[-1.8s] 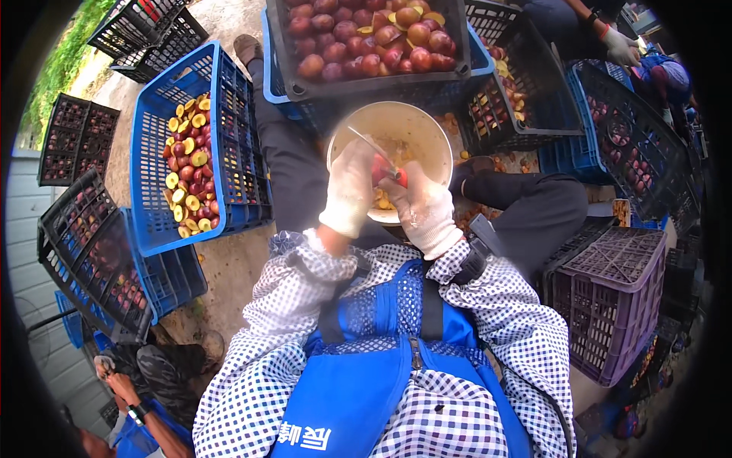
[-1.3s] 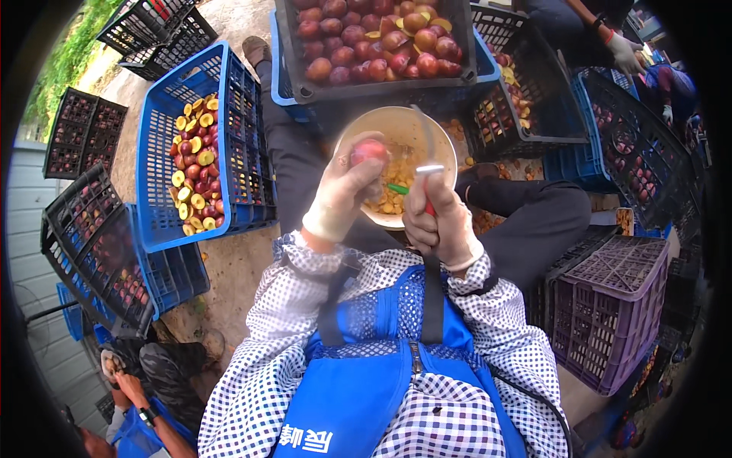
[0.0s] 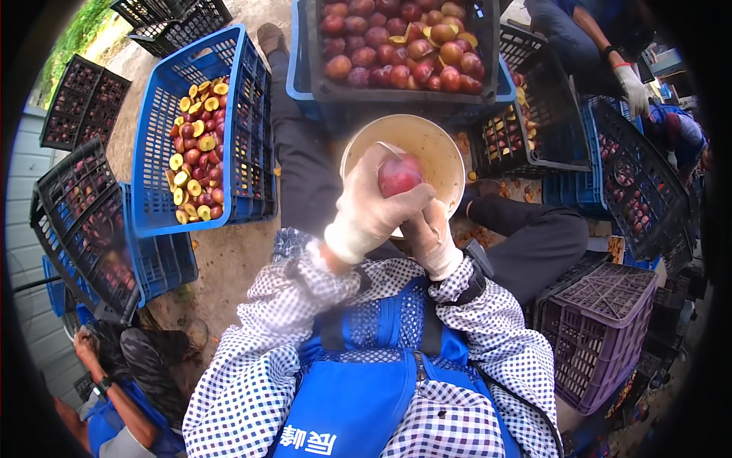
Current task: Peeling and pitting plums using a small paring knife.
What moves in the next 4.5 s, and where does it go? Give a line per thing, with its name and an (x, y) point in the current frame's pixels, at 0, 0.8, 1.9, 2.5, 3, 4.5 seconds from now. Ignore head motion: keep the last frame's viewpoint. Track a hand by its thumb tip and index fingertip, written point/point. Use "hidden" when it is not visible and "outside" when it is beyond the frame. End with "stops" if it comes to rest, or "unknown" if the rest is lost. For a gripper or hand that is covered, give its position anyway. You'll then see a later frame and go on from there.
curved paring knife with red handle: (409, 172) hidden (434, 127) (420, 141) (393, 135) (451, 174)
red plum: (399, 176) (416, 181) (396, 165) (393, 185) (341, 176) hidden
left hand: (423, 194)/(404, 155) (440, 210)/(432, 162) (387, 177)/(406, 134) (385, 152)/(407, 151) (331, 165)/(353, 165) (378, 40)/(374, 50)
right hand: (389, 212)/(389, 183) (399, 226)/(401, 184) (415, 142)/(415, 149) (394, 147)/(399, 150) (379, 144)/(386, 144) (454, 177)/(435, 182)

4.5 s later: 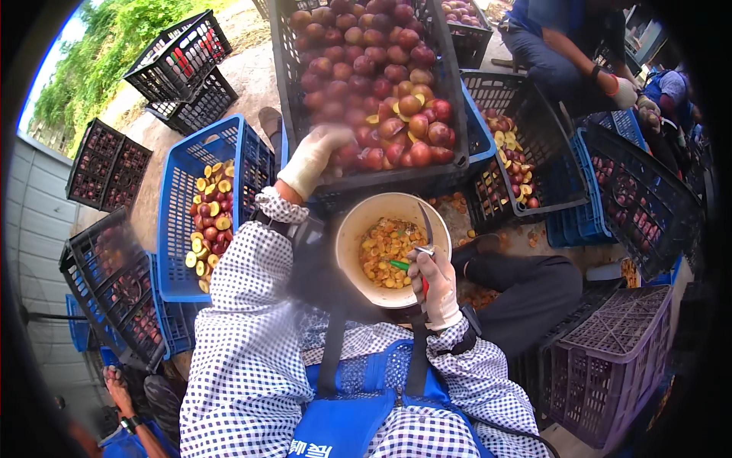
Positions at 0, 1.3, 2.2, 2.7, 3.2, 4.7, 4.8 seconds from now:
curved paring knife with red handle: (427, 247) (372, 250) (374, 280) (363, 267) (362, 258) (391, 219) (393, 226)
left hand: (346, 131)/(348, 138) (362, 256)/(367, 251) (318, 251)/(359, 250) (353, 272)/(363, 252) (365, 281)/(350, 248) (371, 264)/(365, 221) (357, 251)/(376, 225)
right hand: (428, 251)/(415, 256) (366, 270)/(374, 273) (369, 291)/(380, 293) (358, 289)/(357, 275) (360, 292)/(356, 272) (363, 228)/(368, 226) (365, 230)/(372, 229)

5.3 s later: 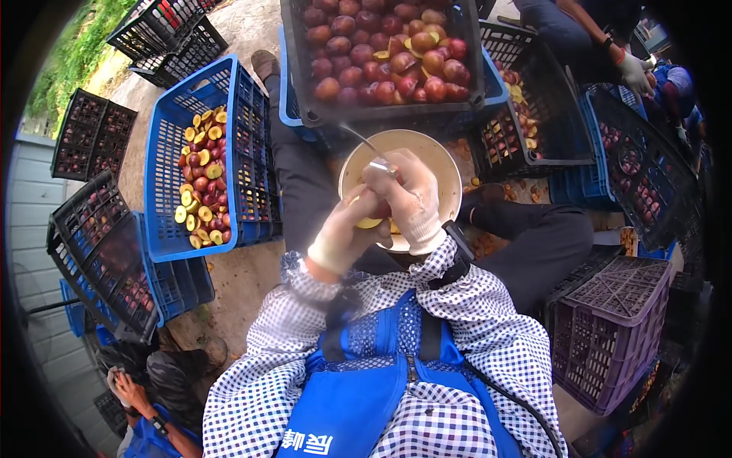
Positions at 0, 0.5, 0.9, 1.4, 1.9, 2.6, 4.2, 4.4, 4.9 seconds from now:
curved paring knife with red handle: (382, 164) (421, 186) (441, 188) (430, 187) (437, 210) (456, 178) (420, 216) (405, 220) (394, 207)
red plum: (373, 211) (334, 101) hidden hidden hidden hidden hidden hidden hidden
purple-red plum: (348, 97) (348, 97) (348, 97) hidden hidden (379, 148) (362, 193) stops
left hand: (367, 197)/(387, 184) (334, 81)/(331, 75) (440, 48)/(420, 23) (353, 77)/(340, 69) (350, 84)/(336, 71) (349, 132)/(394, 128) (345, 181)/(377, 169) (350, 193)/(383, 173) (375, 201)/(387, 177)
right hand: (371, 173)/(376, 176) (404, 194)/(401, 193) (429, 185)/(426, 195) (418, 189)/(415, 197) (432, 208)/(417, 223) (460, 189)/(436, 195) (420, 230)/(417, 232) (401, 233)/(403, 231) (389, 224)/(388, 223)

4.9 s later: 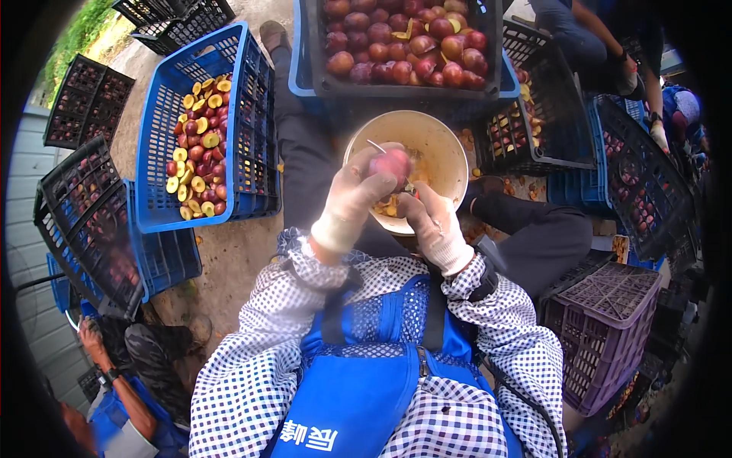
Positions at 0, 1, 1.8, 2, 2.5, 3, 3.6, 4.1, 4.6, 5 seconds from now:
curved paring knife with red handle: (407, 185) (409, 169) (479, 178) (458, 124) (433, 131) (413, 133) (453, 174) (450, 176) (509, 150) (431, 161)
purple-red plum: (389, 168) (399, 172) (373, 158) (419, 158) (405, 176) (349, 179) (452, 29) hidden hidden hidden
orange-red plum: (340, 63) (340, 63) (340, 63) (340, 63) (340, 63) (340, 63) (340, 63) (359, 61) (393, 59) (418, 148)
left hand: (396, 176)/(404, 154) (416, 188)/(405, 162) (395, 185)/(402, 135) (423, 183)/(432, 125) (394, 143)/(411, 142) (330, 161)/(358, 159) (473, 40)/(452, 14) (340, 73)/(343, 63) (363, 34)/(395, 52) (373, 105)/(422, 131)
right hand: (402, 203)/(399, 202) (406, 203)/(386, 179) (470, 190)/(457, 186) (447, 139)/(433, 136) (404, 135)/(405, 135) (390, 144)/(391, 146) (440, 172)/(435, 179) (436, 172)/(431, 181) (506, 159)/(471, 151) (423, 176)/(435, 186)

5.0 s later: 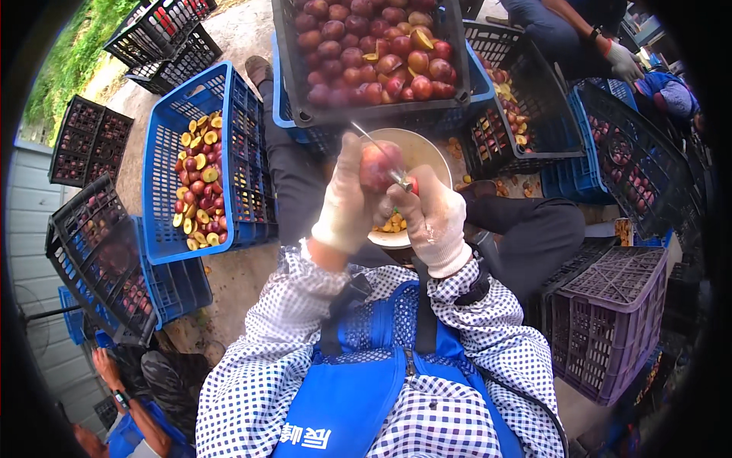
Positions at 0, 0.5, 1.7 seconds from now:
curved paring knife with red handle: (397, 175) (389, 204) (411, 222)
orange-red plum: (380, 165) (371, 205) (375, 195)
left hand: (339, 131)/(391, 148) (360, 173)/(381, 196) (360, 201)/(387, 181)
right hand: (390, 189)/(405, 198) (378, 216)/(392, 216) (402, 238)/(406, 231)

